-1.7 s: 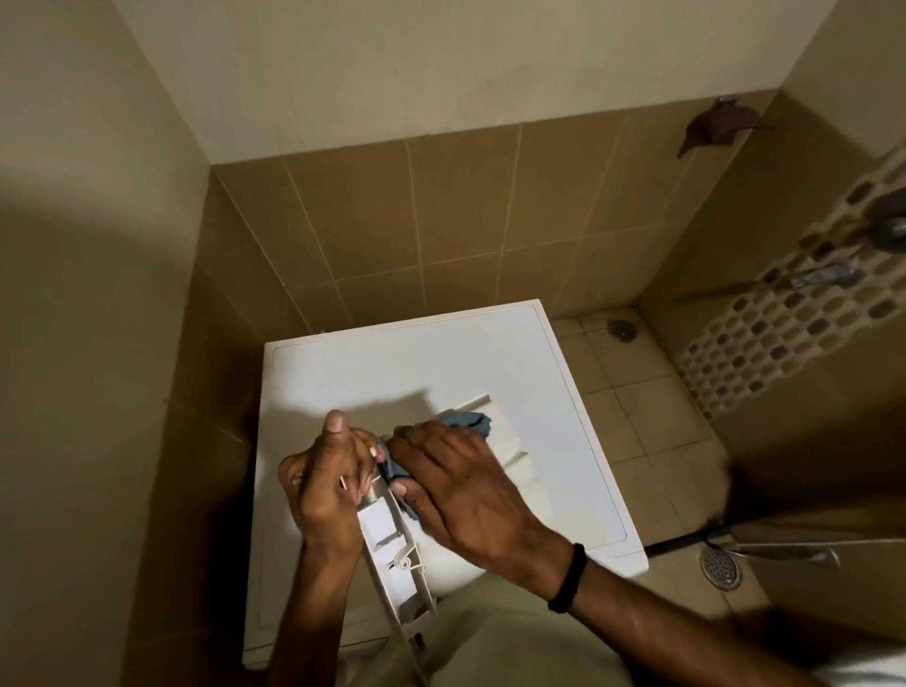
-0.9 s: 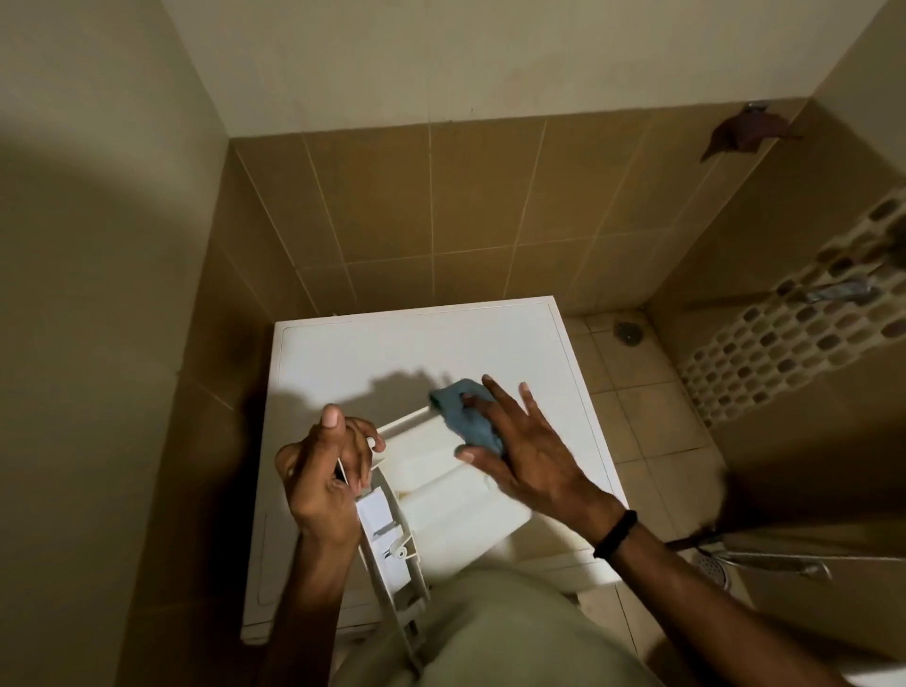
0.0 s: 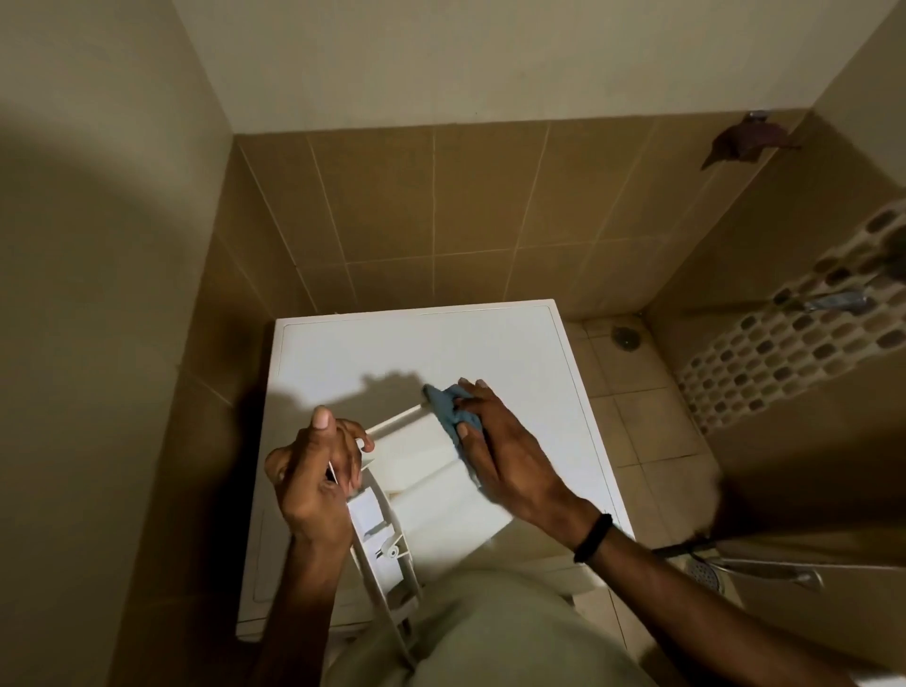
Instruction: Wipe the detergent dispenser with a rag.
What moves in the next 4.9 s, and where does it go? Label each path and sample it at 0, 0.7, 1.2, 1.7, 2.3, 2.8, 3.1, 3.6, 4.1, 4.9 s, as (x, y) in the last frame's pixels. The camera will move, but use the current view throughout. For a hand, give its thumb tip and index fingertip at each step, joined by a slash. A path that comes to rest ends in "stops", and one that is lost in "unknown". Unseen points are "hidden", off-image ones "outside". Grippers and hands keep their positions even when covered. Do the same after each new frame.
white detergent dispenser drawer: (428, 497) (435, 490) (433, 495) (431, 494) (430, 486) (448, 477) (434, 455) (441, 450) (461, 434) (442, 425)
blue rag: (454, 414) (511, 415) (505, 422) (499, 418) (452, 452) (458, 453) (469, 434) (463, 434) (473, 449) (488, 432)
left hand: (332, 409)/(353, 483) (326, 416)/(343, 407) (343, 485)/(355, 509) (349, 481)/(365, 490) (363, 445)/(374, 493) (385, 433)/(398, 492) (369, 421)/(380, 478) (378, 414)/(390, 470) (372, 403)/(387, 452) (352, 408)/(372, 444)
right hand: (466, 425)/(456, 397) (522, 402)/(507, 417) (520, 406)/(510, 424) (514, 404)/(505, 416) (476, 467)/(471, 441) (478, 471)/(467, 445) (509, 452)/(483, 432) (498, 456)/(469, 432) (447, 494)/(428, 469) (474, 485)/(452, 462)

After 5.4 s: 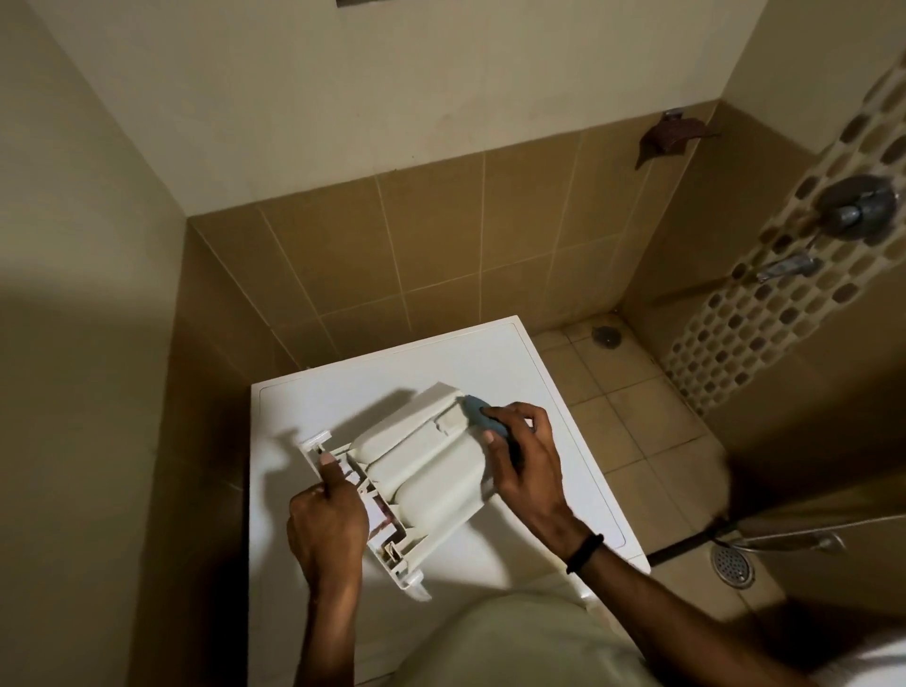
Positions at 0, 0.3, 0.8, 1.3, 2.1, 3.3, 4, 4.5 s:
white detergent dispenser drawer: (411, 469) (430, 483) (453, 519) (456, 549) (453, 539) (430, 489) (432, 480) (433, 481)
blue rag: (486, 422) (519, 394) (508, 404) (488, 478) (479, 462) (446, 456) (461, 459) (493, 421)
left hand: (320, 453)/(357, 498) (376, 468)/(380, 459) (389, 488)/(425, 524) (365, 494)/(395, 565) (341, 505)/(374, 567) (398, 482)/(377, 463) (420, 523)/(414, 504) (449, 528)/(367, 492)
right hand: (489, 434)/(486, 415) (508, 388)/(503, 386) (499, 398)/(498, 402) (460, 516)/(445, 508) (499, 493)/(463, 483) (466, 472)/(452, 452) (475, 474)/(454, 462) (517, 434)/(503, 414)

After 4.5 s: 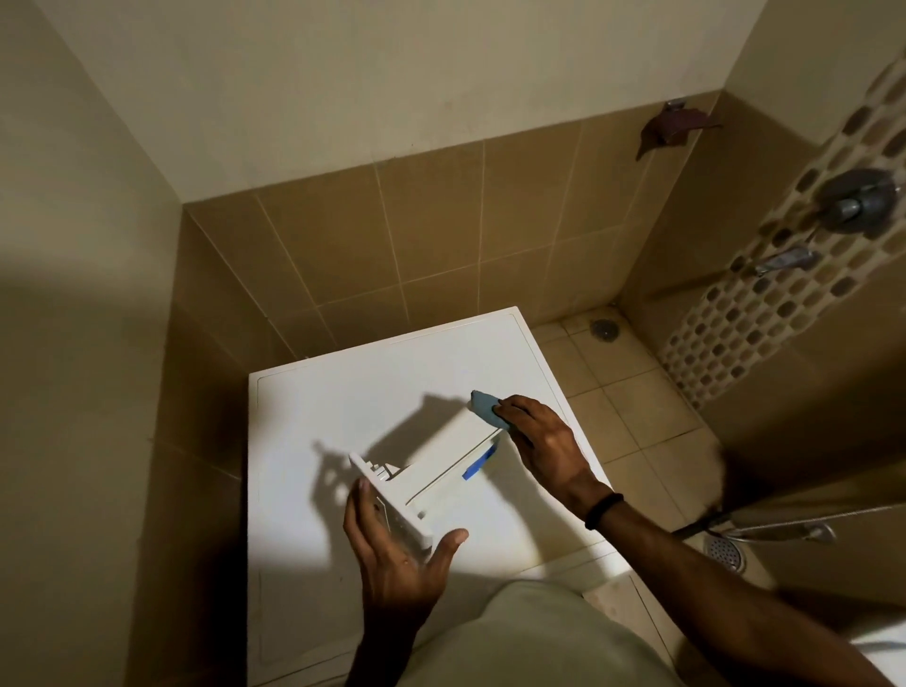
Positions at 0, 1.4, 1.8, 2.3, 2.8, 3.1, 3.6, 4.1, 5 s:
white detergent dispenser drawer: (432, 470) (413, 453) (413, 430) (445, 485) (434, 464) (408, 443) (396, 409) (395, 415) (404, 429)
blue rag: (491, 411) (464, 464) (446, 501) (531, 427) (541, 361) (510, 381) (385, 494) (418, 467) (433, 453)
left hand: (448, 517)/(365, 481) (334, 426)/(326, 433) (323, 427)/(325, 462) (361, 462)/(366, 456) (389, 441)/(375, 428) (334, 420)/(363, 441) (322, 409)/(351, 424) (325, 410)/(351, 425) (329, 422)/(355, 440)
right hand: (516, 425)/(502, 405) (473, 447)/(461, 457) (425, 520)/(430, 491) (506, 441)/(498, 445) (539, 344)/(534, 341) (506, 386)/(507, 365) (457, 521)/(388, 470) (464, 498)/(419, 455) (526, 486)/(459, 426)

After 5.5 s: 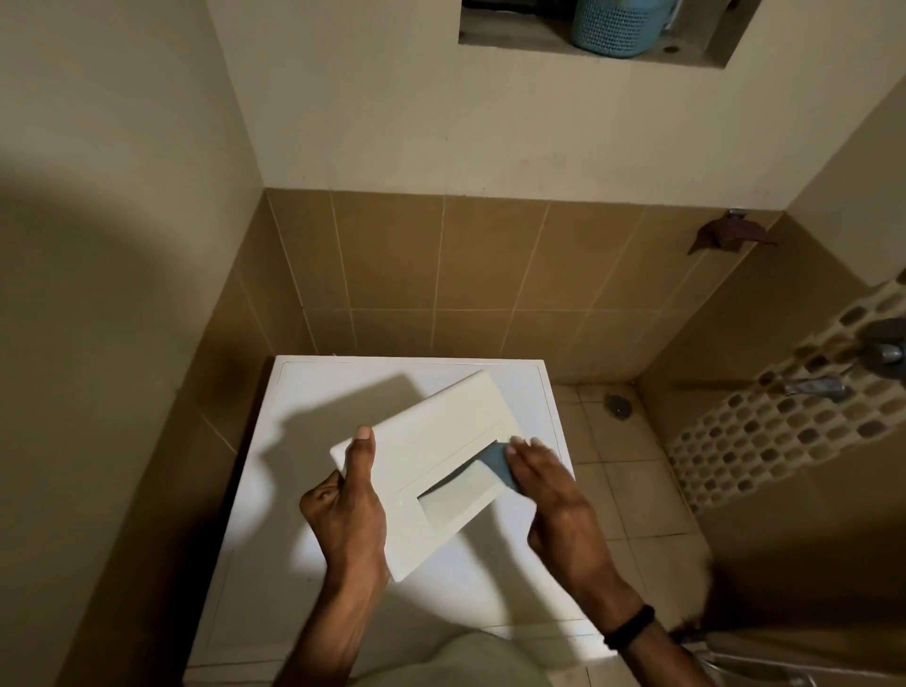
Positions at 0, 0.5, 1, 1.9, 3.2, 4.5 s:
white detergent dispenser drawer: (433, 465) (461, 441) (448, 434) (457, 432) (448, 457) (374, 447)
blue rag: (500, 463) (429, 438) (419, 471) (430, 473) (440, 504) (542, 544)
left hand: (372, 431)/(392, 456) (393, 419)/(414, 460) (386, 412)/(406, 450) (380, 402)/(398, 447) (371, 428)/(363, 450) (300, 498)/(304, 486)
right hand: (559, 519)/(519, 443) (421, 479)/(418, 428) (404, 503)/(404, 454) (447, 459)/(451, 419) (424, 539)/(421, 483) (584, 519)/(545, 516)

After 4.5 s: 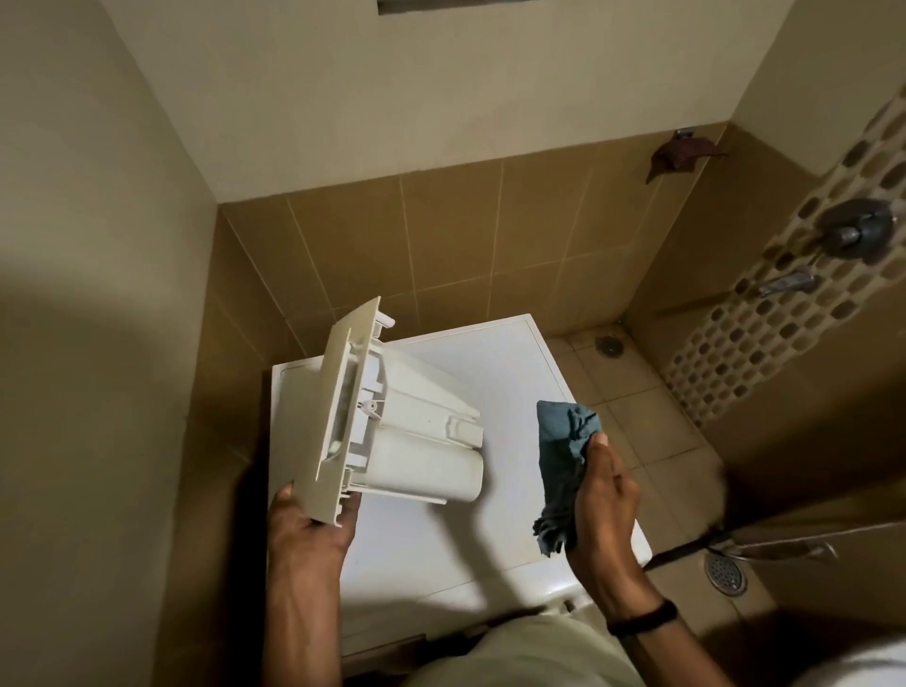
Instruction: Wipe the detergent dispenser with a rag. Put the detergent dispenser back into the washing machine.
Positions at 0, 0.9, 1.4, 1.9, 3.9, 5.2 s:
white detergent dispenser drawer: (389, 421) (407, 490) (413, 559) (466, 653) outside outside
blue rag: (563, 470) (547, 531) (530, 673) outside outside outside
left hand: (332, 481)/(333, 470) (278, 473)/(307, 466) (384, 568)/(403, 602) outside outside outside
right hand: (596, 439)/(561, 445) (577, 468)/(540, 483) (535, 541)/(493, 593) outside outside outside

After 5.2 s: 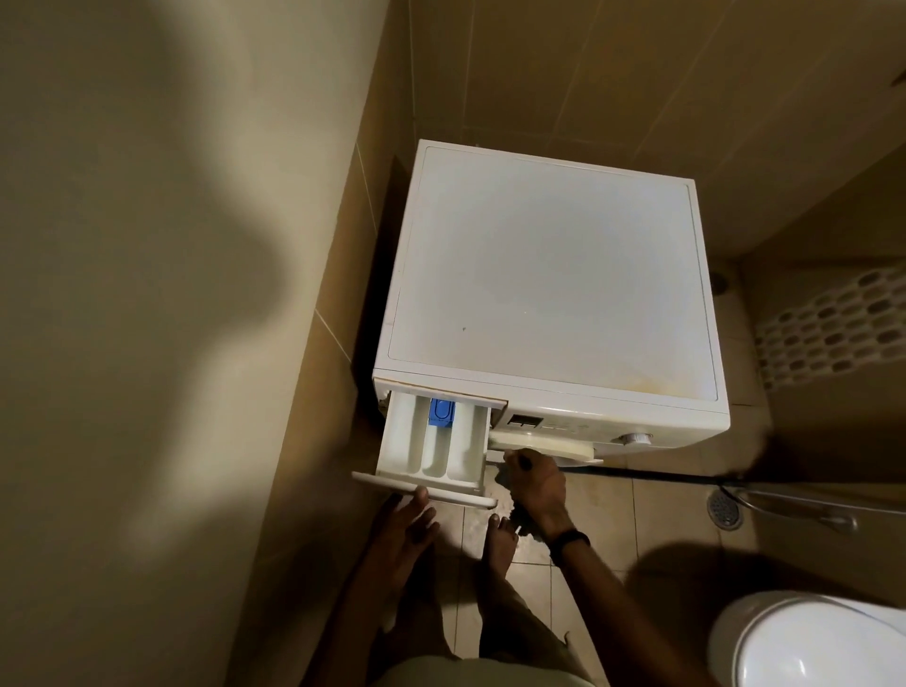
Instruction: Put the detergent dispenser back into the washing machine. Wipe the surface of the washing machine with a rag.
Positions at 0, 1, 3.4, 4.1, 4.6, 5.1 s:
white detergent dispenser drawer: (432, 450) (446, 408) (436, 435) (427, 405) (427, 419) (427, 419)
blue rag: (520, 503) (529, 527) (524, 548) (481, 384) (432, 460) (393, 503)
left hand: (431, 493)/(426, 493) (443, 402)/(439, 406) (444, 445)/(447, 446) (421, 419)/(434, 428) (423, 472)/(431, 470) (441, 521)/(429, 526)
right hand: (511, 454)/(504, 473) (532, 478)/(537, 470) (525, 508)/(513, 509) (498, 360)/(490, 371) (485, 413)/(452, 384) (466, 505)/(451, 494)

